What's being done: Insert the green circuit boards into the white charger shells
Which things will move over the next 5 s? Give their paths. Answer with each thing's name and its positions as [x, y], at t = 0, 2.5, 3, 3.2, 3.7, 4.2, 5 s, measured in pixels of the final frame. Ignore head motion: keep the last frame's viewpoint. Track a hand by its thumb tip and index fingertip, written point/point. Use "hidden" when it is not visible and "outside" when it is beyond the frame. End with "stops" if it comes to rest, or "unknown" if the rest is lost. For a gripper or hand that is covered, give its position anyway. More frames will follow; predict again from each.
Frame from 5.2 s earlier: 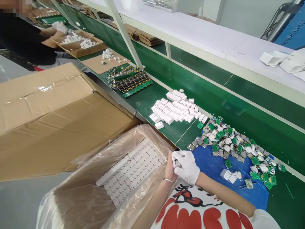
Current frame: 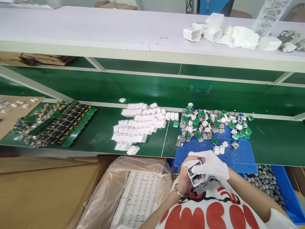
bunch of white charger shells: [126, 148] [126, 148] [110, 152] [108, 147] [113, 149] [150, 162] [239, 164]
small circuit board module: hidden hidden hidden hidden [179, 145] [188, 148] [231, 152]
left hand: [183, 165]/[198, 160] [184, 162]/[180, 158] [124, 143]/[121, 142] [117, 140]/[113, 139] [125, 148]/[133, 142] [158, 151]/[171, 140] [202, 156]/[214, 141]

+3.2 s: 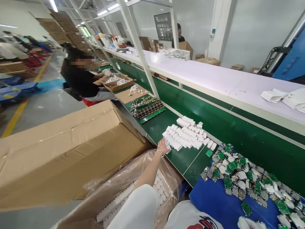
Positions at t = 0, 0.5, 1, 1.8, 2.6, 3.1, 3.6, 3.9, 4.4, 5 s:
bunch of white charger shells: [167, 144] [178, 151] [236, 200] outside outside outside outside hidden hidden hidden
small circuit board module: hidden [215, 184] [239, 201] outside outside outside outside outside outside outside
left hand: [170, 140]/[168, 137] [176, 152]/[180, 150] [209, 179]/[223, 177] [250, 225]/[272, 218] outside outside outside outside unknown

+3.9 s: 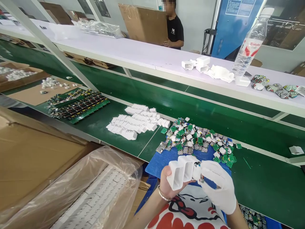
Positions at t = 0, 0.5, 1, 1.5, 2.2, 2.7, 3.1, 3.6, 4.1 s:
bunch of white charger shells: [183, 171] [189, 176] [196, 180] [196, 179] [192, 175] [197, 177] [193, 183] [196, 187] [197, 184]
small circuit board module: [198, 172] [201, 175] [207, 183] [204, 182] [201, 177] [207, 178] hidden hidden hidden
small circuit board module: [213, 170] [213, 170] [213, 170] [213, 170] [214, 168] [216, 179] [205, 183] [205, 187] [207, 184]
right hand: [203, 178]/[201, 171] [207, 183]/[203, 175] [208, 181]/[199, 170] [205, 176]/[199, 169] [211, 169]/[212, 167] [215, 185]/[219, 172] [210, 191]/[208, 182] [212, 197]/[210, 189] [214, 191]/[206, 179]

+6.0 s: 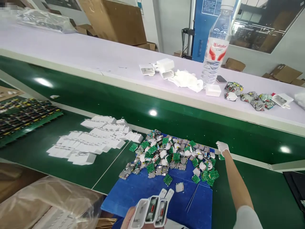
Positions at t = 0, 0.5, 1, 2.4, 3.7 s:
bunch of white charger shells: hidden [170, 205] [151, 219] outside outside
small circuit board module: hidden [180, 210] [161, 227] hidden outside
small circuit board module: hidden [173, 203] [154, 218] hidden [135, 225]
small circuit board module: hidden [208, 205] [204, 214] outside outside

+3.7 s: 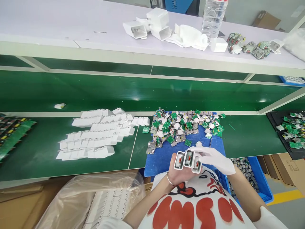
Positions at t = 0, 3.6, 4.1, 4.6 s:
bunch of white charger shells: [141, 121] [139, 119] [146, 138] [184, 137]
small circuit board module: hidden hidden [219, 128] [200, 138]
left hand: [184, 153]/[195, 153] [148, 116]/[141, 116] [152, 136]/[142, 138] [178, 135]/[187, 132]

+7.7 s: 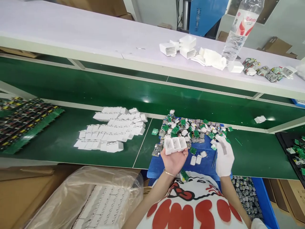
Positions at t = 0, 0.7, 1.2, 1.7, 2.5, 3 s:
bunch of white charger shells: [175, 144] [136, 153] [148, 158] [170, 155] [167, 152] [184, 159]
small circuit board module: [179, 154] [169, 152] [170, 154] [184, 157] hidden hidden
left hand: [169, 146]/[178, 141] [126, 158]/[136, 150] [142, 162]/[151, 154] [163, 157]/[174, 151] [160, 161]/[168, 145] [189, 171]/[182, 147]

